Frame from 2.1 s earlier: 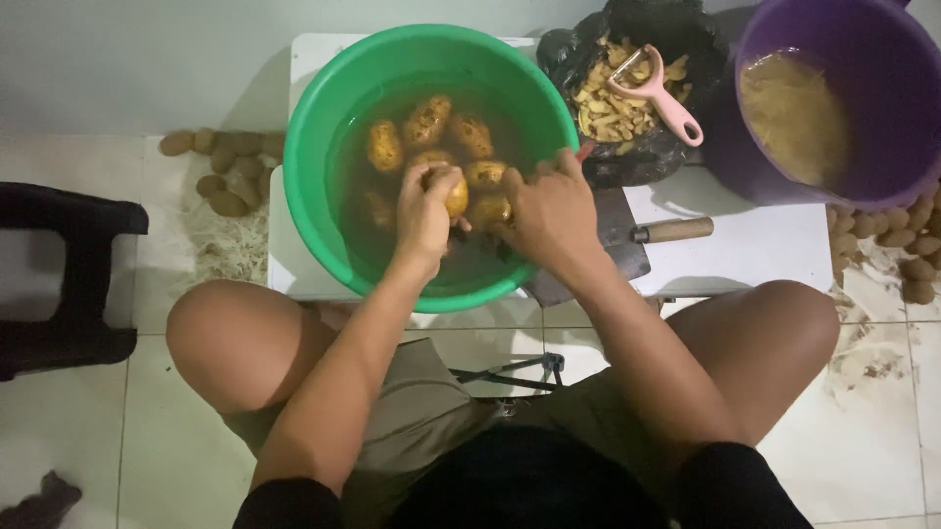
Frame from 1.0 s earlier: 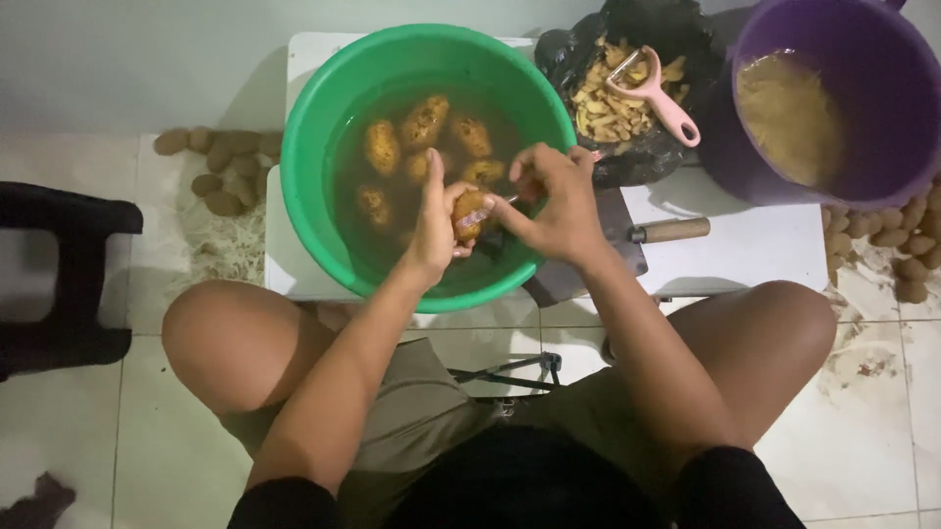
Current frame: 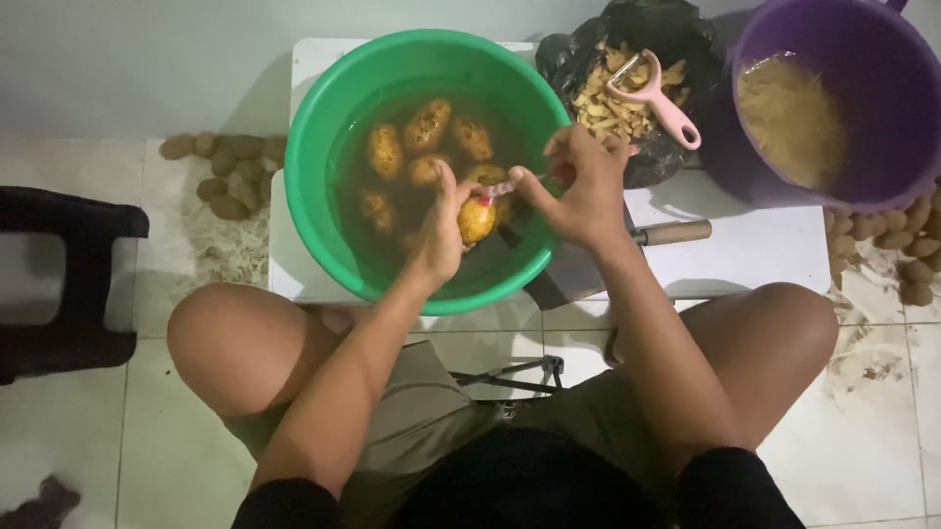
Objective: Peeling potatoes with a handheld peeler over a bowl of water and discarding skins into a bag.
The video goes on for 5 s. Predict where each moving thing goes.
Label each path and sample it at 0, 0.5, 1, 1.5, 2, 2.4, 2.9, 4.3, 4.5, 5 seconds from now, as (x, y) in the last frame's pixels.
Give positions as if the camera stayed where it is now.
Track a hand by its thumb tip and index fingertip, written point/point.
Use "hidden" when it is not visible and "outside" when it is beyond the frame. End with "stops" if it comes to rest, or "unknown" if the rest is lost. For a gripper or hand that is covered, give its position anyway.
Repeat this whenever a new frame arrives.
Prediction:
yellow-brown potato: (475, 219) (474, 219) (457, 194) (465, 206) (464, 214) (463, 212) (465, 209) (455, 207) (460, 215) (458, 215)
red toothbrush: (538, 178) (534, 182) (553, 181) (556, 183) (529, 188) (519, 193) (540, 170) (545, 165) (525, 179) (516, 185)
left hand: (438, 165)/(495, 203) (440, 160)/(506, 200) (474, 231)/(472, 160) (480, 225)/(486, 173) (469, 243)/(484, 211) (465, 244)/(485, 209) (469, 245)/(487, 198) (453, 165)/(464, 178) (463, 175)/(465, 193) (465, 180)/(465, 196)
right hand: (515, 178)/(548, 157) (508, 186)/(538, 161) (525, 187)/(557, 161) (495, 225)/(515, 194) (497, 191)/(517, 183) (484, 201)/(504, 180) (514, 162)/(541, 148) (517, 162)/(551, 154) (492, 179)/(515, 168) (487, 188)/(510, 167)

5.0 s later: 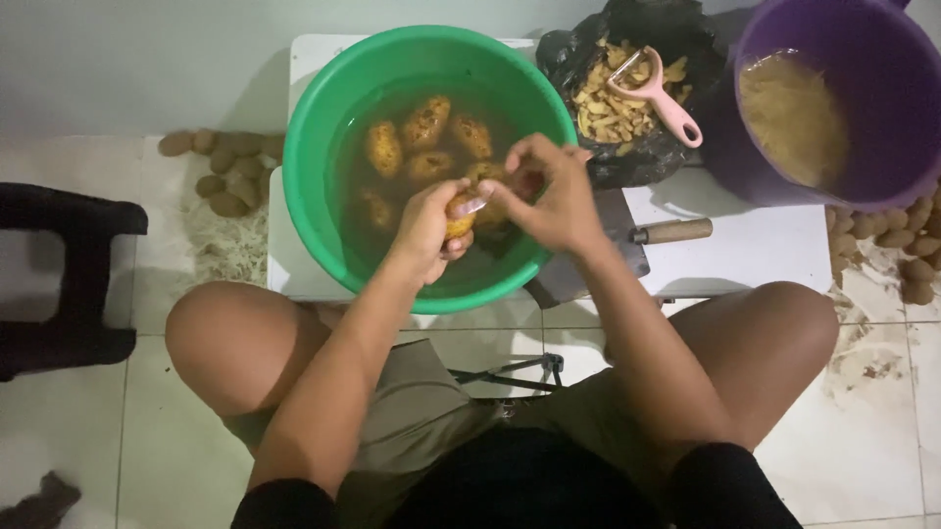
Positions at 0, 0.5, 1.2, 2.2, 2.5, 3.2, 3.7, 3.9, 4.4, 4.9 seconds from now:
yellow-brown potato: (457, 216) (459, 219) (459, 220) (462, 210) (461, 210) (465, 215) (449, 192) (454, 195) (452, 203) (459, 217)
red toothbrush: (516, 187) (532, 176) (532, 180) (523, 182) (517, 191) (523, 188) (543, 189) (538, 196) (543, 166) (520, 178)
left hand: (464, 181)/(464, 197) (468, 181)/(474, 204) (472, 183)/(476, 206) (444, 167)/(475, 191) (446, 167)/(471, 192) (452, 169)/(478, 196) (431, 164)/(460, 190) (439, 159)/(463, 189) (450, 166)/(455, 183) (463, 180)/(468, 196)
right hand: (486, 190)/(510, 169) (502, 175)/(528, 160) (504, 180)/(527, 163) (493, 189)/(516, 166) (483, 201)/(506, 173) (493, 196)/(517, 169) (496, 229)/(512, 199) (495, 235)/(508, 203) (515, 167)/(539, 155) (493, 185)/(515, 167)

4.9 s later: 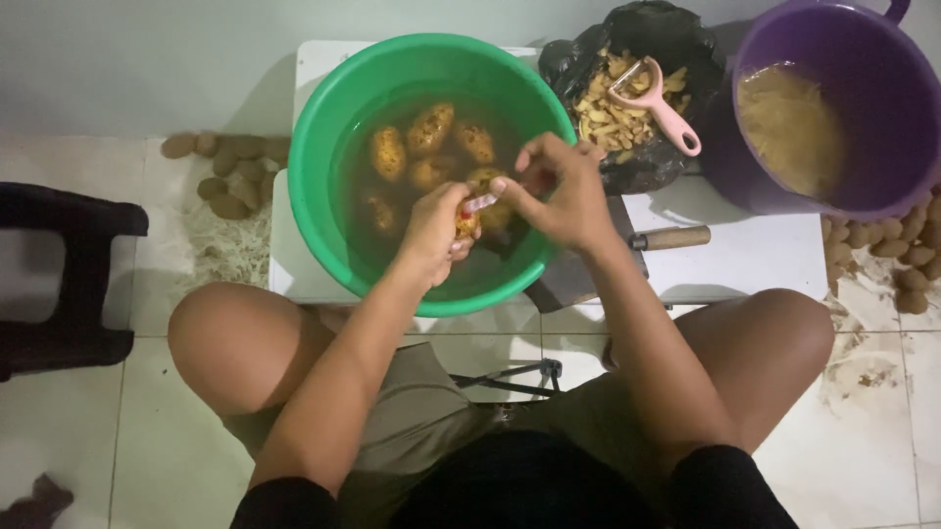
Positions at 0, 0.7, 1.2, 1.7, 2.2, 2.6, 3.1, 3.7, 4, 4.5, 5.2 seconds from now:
red toothbrush: (525, 182) (531, 188) (523, 197) (527, 194) (543, 193) (548, 198) (526, 184) (537, 185) (519, 197) (531, 189) (521, 192)
left hand: (469, 183)/(473, 199) (474, 191)/(479, 212) (477, 189)/(481, 206) (474, 187)/(480, 207) (469, 179)/(469, 195) (452, 172)/(485, 179) (465, 172)/(480, 197) (469, 172)/(478, 201) (469, 180)/(475, 206) (474, 182)/(473, 200) (467, 187)/(472, 208)
right hand: (498, 189)/(520, 171) (504, 195)/(529, 170) (484, 212)/(507, 182) (496, 203)/(518, 179) (511, 207)/(534, 178) (503, 237)/(514, 194) (486, 197)/(511, 172) (504, 197)/(529, 167) (478, 213)/(501, 184) (498, 199)/(524, 169) (487, 205)/(511, 174)

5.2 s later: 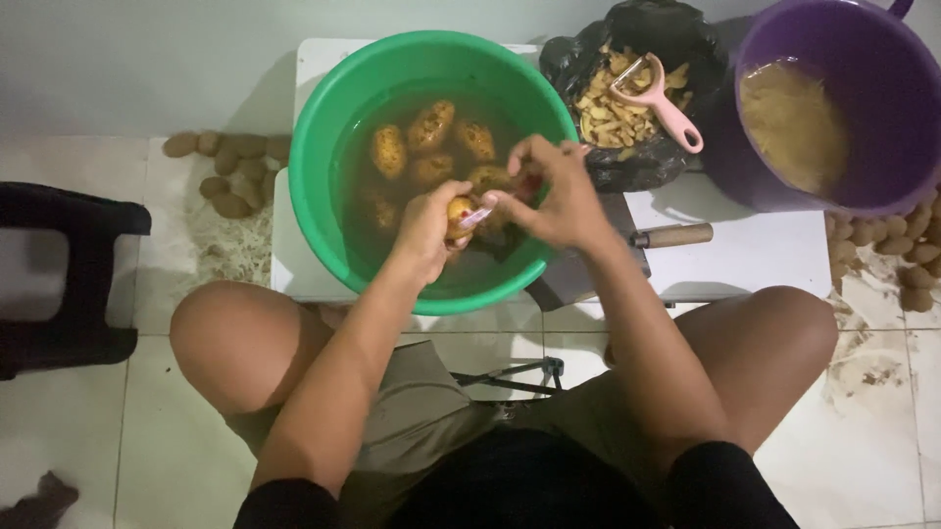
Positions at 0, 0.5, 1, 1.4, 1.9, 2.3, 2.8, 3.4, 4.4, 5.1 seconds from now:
yellow-brown potato: (459, 216) (462, 199) (459, 207) (462, 215) (463, 217) (463, 220) (466, 221) (461, 218) (412, 174) (438, 176)
red toothbrush: (522, 190) (550, 194) (554, 170) (520, 188) (527, 181) (526, 181) (520, 191) (537, 178) (496, 239) (510, 223)
left hand: (468, 185)/(473, 206) (456, 159)/(480, 175) (459, 169)/(477, 191) (461, 184)/(473, 204) (461, 181)/(467, 203) (464, 180)/(468, 203) (465, 186)/(477, 209) (461, 180)/(480, 203) (442, 195)/(410, 145) (452, 175)/(433, 154)
right hand: (487, 203)/(511, 172) (499, 231)/(515, 201) (525, 174)/(552, 166) (488, 193)/(509, 176) (498, 190)/(523, 170) (498, 187)/(524, 170) (482, 209)/(505, 183) (505, 182)/(530, 164) (495, 230)/(493, 235) (655, 268)/(653, 244)

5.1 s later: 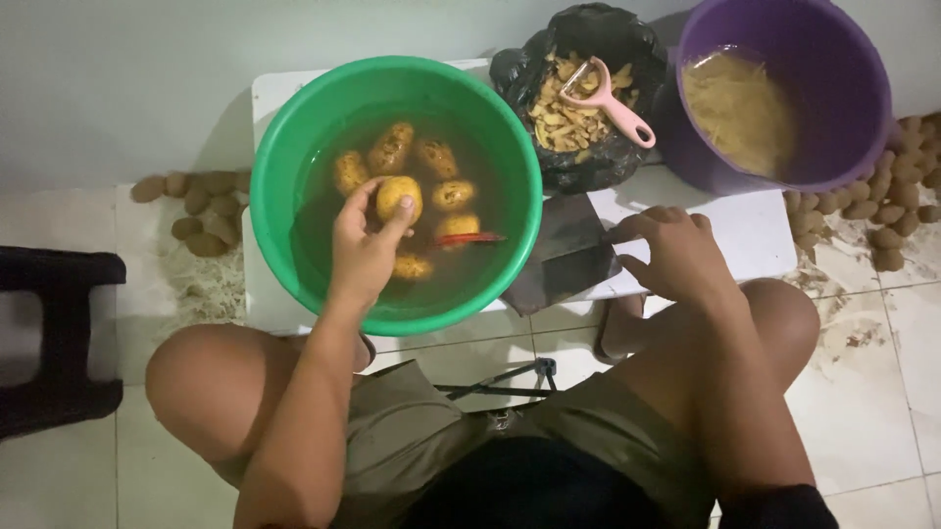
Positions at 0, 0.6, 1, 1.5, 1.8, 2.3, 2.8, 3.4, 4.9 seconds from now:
yellow-brown potato: (398, 200) (436, 239) (487, 279) (465, 268) (468, 254) (459, 258) (442, 257) (436, 248) (340, 280)
pink Y-shaped peeler: (604, 100) (610, 92) (628, 89) (685, 91) (645, 124) (592, 223) (541, 270) (649, 261) (555, 222)
black plastic bag of peels: (584, 103) (584, 103) (584, 103) (584, 103) (584, 103) (584, 103) (584, 103) (584, 103) (565, 117)
dark cutting board: (560, 253) (560, 253) (560, 253) (560, 253) (560, 253) (560, 253) (541, 263) (654, 254) (713, 240)
wooden-handled knife: (603, 238) (603, 238) (603, 238) (603, 238) (603, 238) (603, 238) (624, 239) (731, 252) (823, 222)
left hand: (411, 198)/(391, 178) (472, 253)/(441, 219) (514, 305)/(502, 252) (497, 299)/(482, 249) (505, 291)/(483, 228) (503, 275)/(473, 229) (484, 267)/(454, 225) (476, 261)/(449, 221) (379, 306)/(353, 256)
right hand: (624, 263)/(620, 240) (616, 127)/(635, 117) (644, 118)/(661, 111) (687, 124)/(690, 123) (611, 177)/(639, 146) (579, 259)/(591, 228) (564, 316)/(560, 248) (651, 320)/(663, 247) (547, 228)/(563, 224)

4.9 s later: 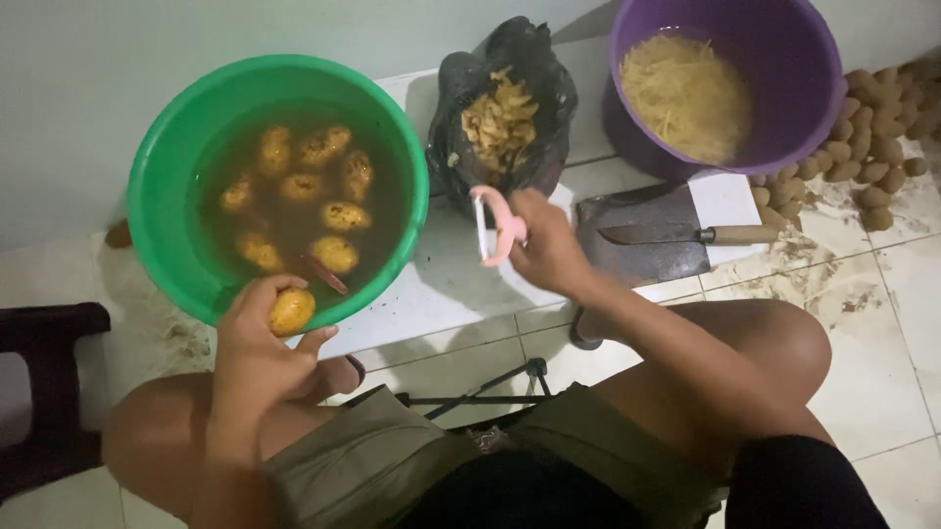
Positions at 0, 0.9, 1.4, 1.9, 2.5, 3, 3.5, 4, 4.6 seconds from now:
yellow-brown potato: (290, 312) (287, 312) (351, 297) (450, 280) (420, 228) (468, 236) (452, 211) (490, 207) (491, 213)
pink Y-shaped peeler: (506, 228) (515, 325) (654, 184) (603, 139) (541, 267) (524, 205) (562, 148) (524, 258) (520, 258)
black plastic bag of peels: (501, 121) (489, 212) (510, 218) (505, 213) (516, 210) (505, 222) (505, 213) stops
left hand: (335, 332)/(301, 286) (333, 333)/(300, 287) (392, 308)/(376, 276) (447, 290)/(469, 262) (468, 240)/(447, 208) (477, 250)/(474, 219) (432, 185)/(453, 195) (463, 198)/(493, 198) (471, 191)/(478, 182)
right hand: (502, 233)/(516, 227) (511, 336)/(529, 319) (606, 187)/(635, 174) (578, 194)/(596, 171) (518, 273)/(529, 257) (515, 228)/(536, 206) (575, 174)/(556, 182) (532, 283)/(541, 256) (522, 285)/(532, 275)

